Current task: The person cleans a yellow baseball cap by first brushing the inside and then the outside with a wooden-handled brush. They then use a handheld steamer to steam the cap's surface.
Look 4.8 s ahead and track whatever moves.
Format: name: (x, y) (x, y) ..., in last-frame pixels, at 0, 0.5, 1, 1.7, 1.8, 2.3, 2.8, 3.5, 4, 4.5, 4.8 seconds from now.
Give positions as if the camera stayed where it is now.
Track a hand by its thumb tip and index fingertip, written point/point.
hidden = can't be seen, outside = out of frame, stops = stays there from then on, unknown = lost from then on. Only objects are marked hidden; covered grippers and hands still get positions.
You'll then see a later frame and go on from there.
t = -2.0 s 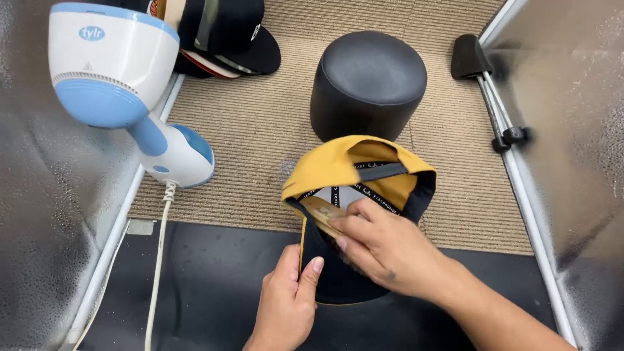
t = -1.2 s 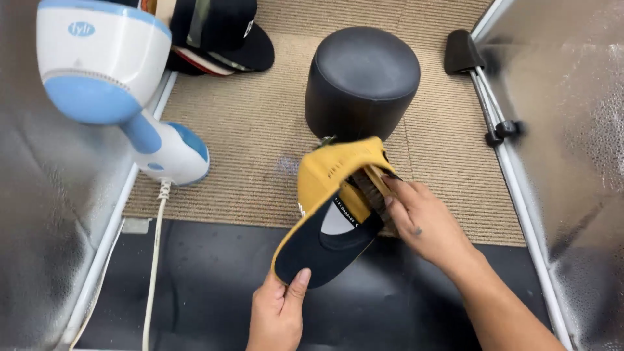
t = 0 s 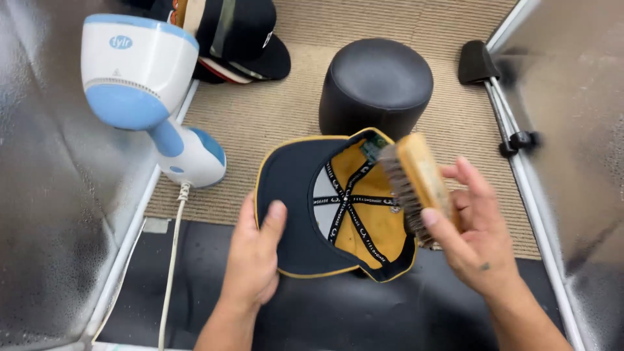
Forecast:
yellow baseball cap: (333, 205) (379, 208) (364, 230) (366, 227) (378, 208) (358, 231) (374, 226) (337, 207) (358, 211) (341, 218) (352, 223)
wooden-handled brush: (419, 187) (322, 224) (360, 130) (331, 168) (303, 260) (363, 139) (326, 195) (405, 216) (354, 261) (341, 235) (339, 234)
left hand: (277, 205)/(276, 183) (328, 267)/(322, 231) (327, 267)/(324, 237) (329, 271)/(322, 241) (326, 269)/(321, 245) (327, 270)/(321, 243) (302, 242)/(313, 229) (296, 248)/(300, 223) (322, 270)/(324, 247) (302, 263)/(305, 257) (306, 270)/(310, 249)
right hand: (430, 217)/(460, 160) (331, 248)/(317, 227) (366, 159)/(360, 133) (338, 197)/(337, 178) (315, 282)/(293, 267) (363, 169)/(363, 141) (332, 220)/(323, 194) (402, 244)/(410, 215) (371, 274)/(361, 243) (348, 244)/(342, 220) (345, 218)/(333, 210)

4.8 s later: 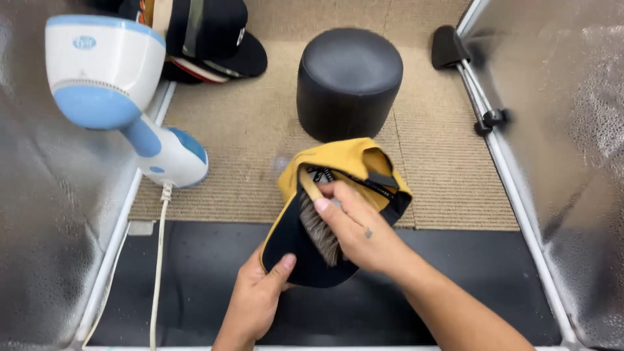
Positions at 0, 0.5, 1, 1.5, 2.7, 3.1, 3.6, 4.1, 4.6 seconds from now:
yellow baseball cap: (333, 207) (319, 207) (302, 231) (311, 212) (315, 185) (310, 187) (305, 186) (321, 175) (317, 160)
wooden-handled brush: (319, 216) (328, 208) (314, 212) (342, 180) (314, 205) (329, 225) (324, 175) (369, 196) (306, 225)
left hand: (291, 256)/(294, 236) (274, 250)/(277, 228) (266, 241)/(266, 233) (288, 270)/(285, 247) (263, 223)/(262, 205) (256, 220)/(254, 204) (255, 209)/(246, 220) (277, 206)/(278, 189) (270, 134)/(276, 131)
right hand: (322, 200)/(312, 194) (334, 205)/(327, 199) (320, 235)/(313, 209) (343, 183)/(342, 158) (324, 236)/(319, 204) (340, 249)/(336, 218) (329, 195)/(333, 167) (366, 190)/(369, 181) (320, 239)/(299, 215)

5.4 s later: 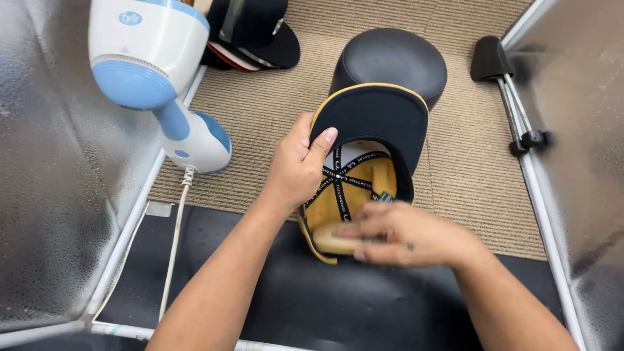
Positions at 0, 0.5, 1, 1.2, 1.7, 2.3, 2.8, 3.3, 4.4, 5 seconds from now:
yellow baseball cap: (363, 166) (353, 163) (351, 178) (371, 185) (365, 174) (368, 181) (374, 176) (333, 167) (330, 196) (363, 243)
wooden-handled brush: (346, 240) (346, 164) (344, 252) (401, 224) (331, 227) (347, 249) (349, 213) (442, 210) (457, 206) (480, 192)
left hand: (330, 128)/(333, 124) (324, 131)/(327, 131) (329, 134)/(327, 125) (374, 151)/(367, 140) (363, 131)/(354, 131) (363, 144)/(367, 128) (354, 162)/(355, 136) (278, 150)/(278, 129) (264, 217)/(251, 197) (350, 313)/(355, 314)
right hand: (353, 255)/(338, 238) (344, 189)/(345, 169) (346, 271)/(328, 247) (404, 235)/(389, 215) (341, 242)/(330, 223) (359, 267)/(352, 250) (339, 224)/(348, 213) (429, 227)/(438, 191) (456, 202)/(449, 199) (432, 157)/(406, 162)

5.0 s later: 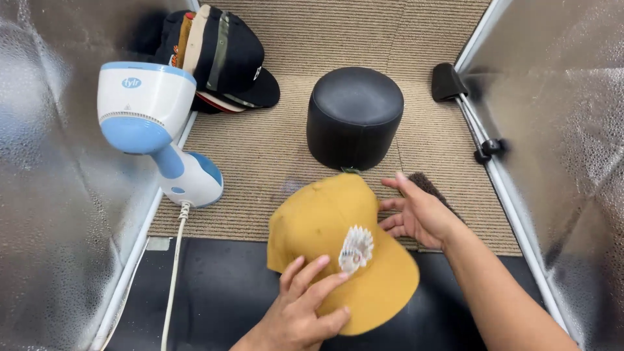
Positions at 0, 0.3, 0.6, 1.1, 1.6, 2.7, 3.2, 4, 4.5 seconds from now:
yellow baseball cap: (341, 252) (327, 250) (338, 221) (365, 107) (360, 114) (351, 258) (348, 260) (348, 253) (351, 260)
left hand: (333, 316)/(340, 319) (284, 300)/(294, 282) (286, 196)/(302, 191) (333, 44)/(331, 31) (328, 54)/(325, 50) (307, 186)/(312, 172) (308, 173)/(318, 158) (318, 171)/(319, 169) (271, 270)/(261, 241)
right hand: (398, 173)/(381, 180) (351, 196)/(345, 188) (377, 170)/(377, 151) (406, 54)/(404, 46) (392, 61)/(379, 74) (388, 185)/(373, 168) (386, 180)/(364, 159) (371, 176)/(356, 168) (376, 180)/(364, 180)

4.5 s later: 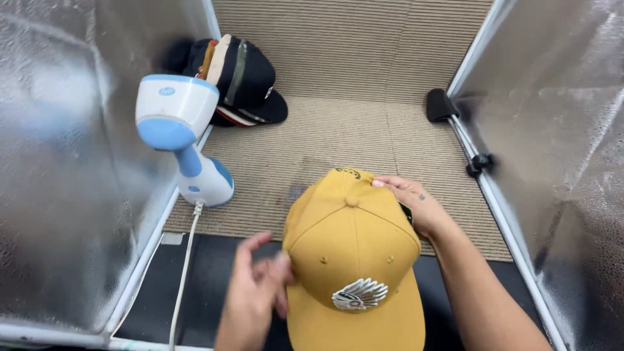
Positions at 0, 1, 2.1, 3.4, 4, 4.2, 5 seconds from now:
yellow baseball cap: (354, 258) (350, 270) (351, 269) (348, 269) stops
wooden-handled brush: (426, 211) (426, 211) (426, 211) (426, 211) (426, 211) (424, 211) (352, 245)
left hand: (282, 260)/(272, 238) (312, 327)/(287, 286) (313, 324)/(289, 288) (305, 325)/(284, 290) (303, 325)/(279, 293) (311, 335)/(281, 298) (321, 332)/(316, 315)
right hand: (376, 184)/(365, 186) (405, 283)/(408, 255) (335, 189)/(326, 193) (401, 265)/(408, 237) (428, 232)/(454, 200) (427, 242)/(441, 200) (359, 283)/(344, 248)

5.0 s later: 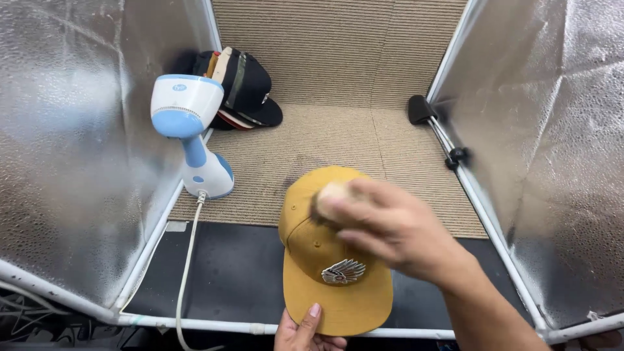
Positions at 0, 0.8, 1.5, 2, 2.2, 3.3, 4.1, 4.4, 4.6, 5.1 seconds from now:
wooden-handled brush: (339, 203) (392, 166) (360, 162) (339, 160) (339, 161) (340, 165) (396, 217) (428, 201) (326, 210) (321, 172)
left hand: (316, 305)/(311, 294) (316, 304)/(313, 295) (314, 305)/(306, 290) (317, 308)/(308, 290) (317, 308)/(306, 289) (314, 309)/(307, 290) (314, 304)/(306, 287) (287, 309)/(276, 302) (366, 243)/(311, 183) (318, 195)/(324, 168)
right hand: (347, 236)/(333, 205) (405, 166)/(395, 150) (356, 174)/(351, 184) (345, 159)/(341, 156) (357, 166)/(353, 173) (348, 161)/(341, 157) (393, 201)/(384, 194) (406, 225)/(448, 187) (329, 258)/(351, 219) (325, 265)/(330, 236)

